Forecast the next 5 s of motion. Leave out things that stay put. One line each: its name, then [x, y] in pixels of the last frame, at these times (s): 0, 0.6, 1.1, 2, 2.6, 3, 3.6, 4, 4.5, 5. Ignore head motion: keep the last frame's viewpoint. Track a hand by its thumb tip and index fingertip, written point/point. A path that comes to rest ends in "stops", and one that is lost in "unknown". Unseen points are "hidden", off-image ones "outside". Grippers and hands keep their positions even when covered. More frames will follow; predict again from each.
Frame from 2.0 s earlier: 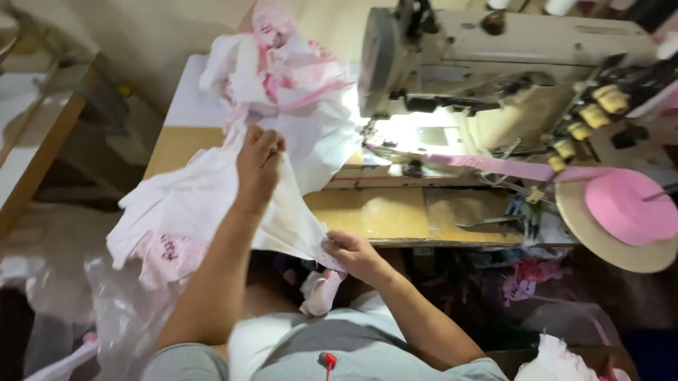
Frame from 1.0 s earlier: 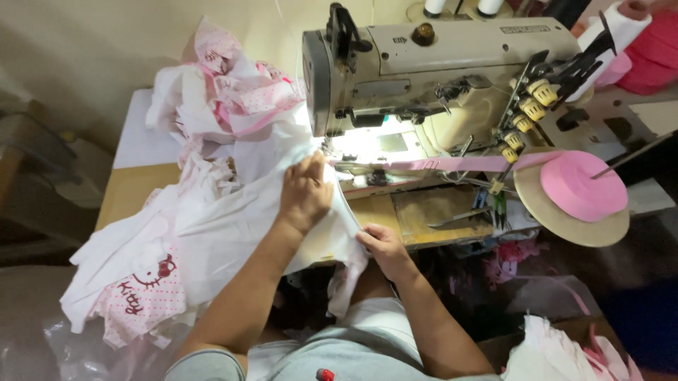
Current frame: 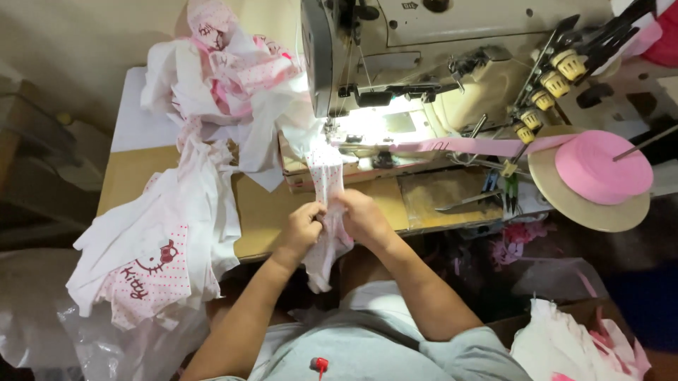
white and pink dotted Hello Kitty garment: [316, 180] [334, 194] [309, 190] [285, 116] [275, 159] [324, 212] [234, 199] [261, 199] [280, 195] [283, 192]
left hand: [316, 226]/[328, 216] [328, 245]/[336, 229] [299, 200]/[298, 185] [309, 126]/[310, 114] [281, 215]/[282, 208] [292, 221]/[298, 197] [199, 223]/[222, 204] [265, 170]/[259, 172] [316, 179]/[328, 160] [319, 184]/[326, 164]
right hand: [346, 213]/[328, 196] [349, 183]/[348, 183] [344, 199]/[341, 208] [339, 167]/[334, 158] [351, 196]/[341, 181] [367, 225]/[380, 224] [274, 217]/[269, 216] [289, 226]/[290, 222] [312, 191]/[323, 143] [325, 196]/[325, 166]

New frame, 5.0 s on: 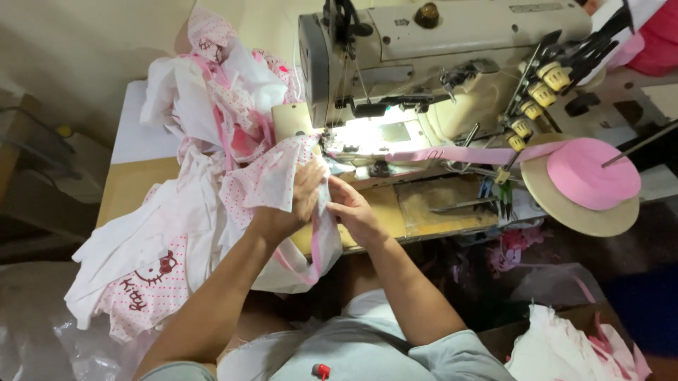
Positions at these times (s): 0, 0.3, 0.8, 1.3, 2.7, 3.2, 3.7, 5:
white and pink dotted Hello Kitty garment: [284, 201] [284, 197] [299, 196] [310, 199] [290, 168] [264, 160] [239, 114] [239, 114]
white and pink dotted Hello Kitty garment: [148, 249] [148, 249] [148, 249] [148, 249] [148, 249] [148, 249] [152, 250] [232, 257]
left hand: [319, 193]/[326, 174] [328, 174]/[334, 162] [320, 170]/[323, 165] [307, 145]/[307, 130] [272, 154]/[283, 154] [280, 237]/[284, 230] [197, 235]/[198, 211] [230, 221]/[233, 196]
right hand: [325, 205]/[325, 176] [332, 193]/[339, 159] [361, 207]/[364, 211] [340, 218]/[336, 216] [346, 183]/[337, 172] [355, 214]/[345, 197] [336, 231]/[323, 213] [302, 248]/[299, 244]

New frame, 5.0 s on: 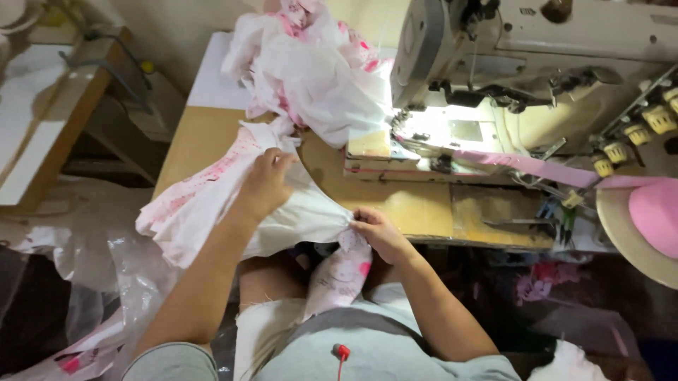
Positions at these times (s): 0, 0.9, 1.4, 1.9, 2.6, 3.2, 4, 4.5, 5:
white and pink dotted Hello Kitty garment: [286, 217] [343, 202] [362, 183] [386, 152] [390, 193] [393, 192] [372, 143] [368, 108] [340, 76]
left hand: [284, 184]/[293, 161] [385, 169]/[395, 152] [356, 206]/[362, 185] [369, 121]/[371, 91] [356, 230]/[371, 227] [354, 234]/[365, 235] [378, 113]/[373, 111] [391, 117]/[395, 111] [353, 83]/[356, 81]
right hand: [349, 225]/[347, 221] [404, 221]/[401, 228] [401, 208]/[399, 214] [397, 173]/[395, 178] [485, 208]/[484, 208] [471, 182]/[468, 182] [401, 188]/[395, 195] [401, 182]/[408, 163] [397, 169]/[400, 148]

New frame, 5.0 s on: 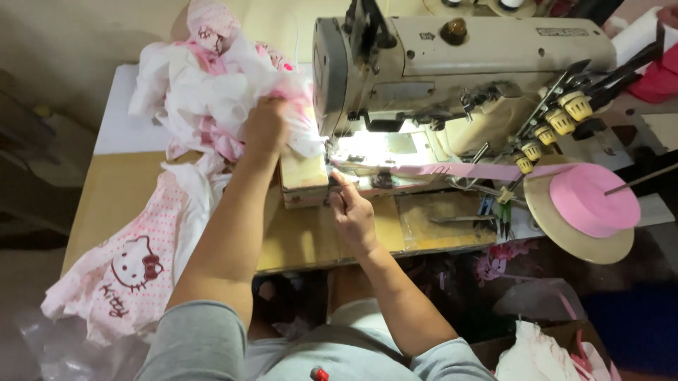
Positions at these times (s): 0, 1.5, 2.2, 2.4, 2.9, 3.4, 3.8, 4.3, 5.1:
white and pink dotted Hello Kitty garment: [260, 106] [235, 219] [286, 206] [295, 202] [303, 191] [304, 198] [294, 211] [274, 165] [227, 114]
left hand: [278, 109]/[282, 105] [267, 224]/[264, 221] [327, 184]/[317, 158] [328, 166]/[321, 141] [313, 158]/[315, 136] [318, 216]/[316, 200] [279, 242]/[282, 232] [266, 140]/[272, 137] [152, 132]/[168, 111]
right hand: [335, 196]/[334, 174] [283, 255]/[282, 254] [367, 218]/[366, 223] [369, 210]/[368, 214] [340, 218]/[338, 220] [349, 214]/[346, 218] [352, 226]/[351, 209] [338, 182]/[330, 177] [358, 240]/[350, 226]

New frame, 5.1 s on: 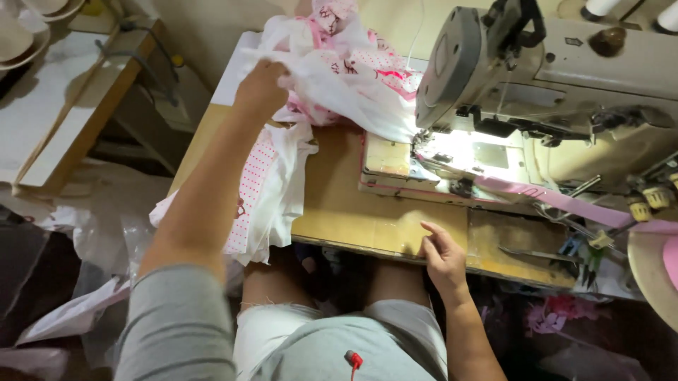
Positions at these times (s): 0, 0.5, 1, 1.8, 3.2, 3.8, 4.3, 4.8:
white and pink dotted Hello Kitty garment: [339, 90] [334, 108] stops
white and pink dotted Hello Kitty garment: [254, 190] [254, 190] [242, 198] [328, 218] [379, 240] [290, 213] [304, 210] [345, 224]
left hand: [270, 93]/[286, 77] [270, 150]/[273, 151] [216, 144]/[223, 133] [313, 231]/[325, 220] [340, 225]/[347, 213] [248, 114]/[268, 85] [272, 281]/[272, 269] [334, 174]/[342, 142]
right hand: [426, 240]/[422, 225] [413, 238]/[407, 225] [294, 188]/[314, 146] [383, 193]/[377, 182] [437, 217]/[423, 193] [359, 258]/[350, 225] [387, 236]/[380, 229] [380, 280]/[381, 281]

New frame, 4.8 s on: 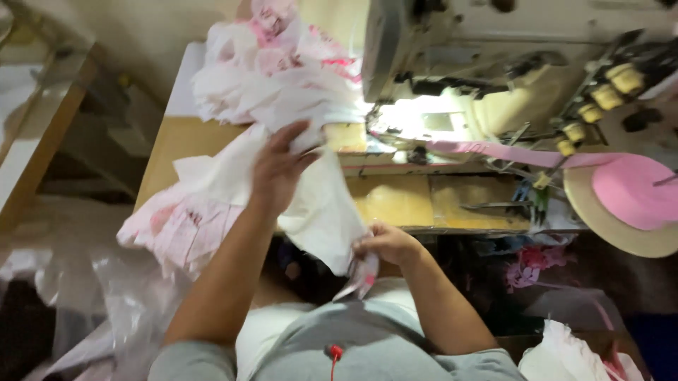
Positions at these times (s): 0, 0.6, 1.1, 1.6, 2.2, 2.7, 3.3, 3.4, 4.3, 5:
white and pink dotted Hello Kitty garment: [312, 201] [325, 181] [342, 160] [355, 162] [371, 179] [371, 188] [367, 187] [367, 186] [353, 181] [334, 126]
left hand: [295, 157]/[297, 126] [371, 161]/[373, 141] [309, 187]/[309, 182] [358, 221]/[352, 212] [363, 221]/[373, 215] [351, 237]/[361, 229] [335, 231]/[351, 233] [335, 232]/[352, 234] [322, 209]/[332, 202] [362, 121]/[359, 119]
right hand: [356, 251]/[357, 251] [387, 207]/[386, 212] [380, 188]/[377, 192] [385, 183]/[387, 173] [403, 199]/[379, 185] [394, 195]/[389, 185] [449, 190]/[443, 185] [389, 184]/[386, 168] [380, 189]/[375, 194] [378, 180]/[375, 183]

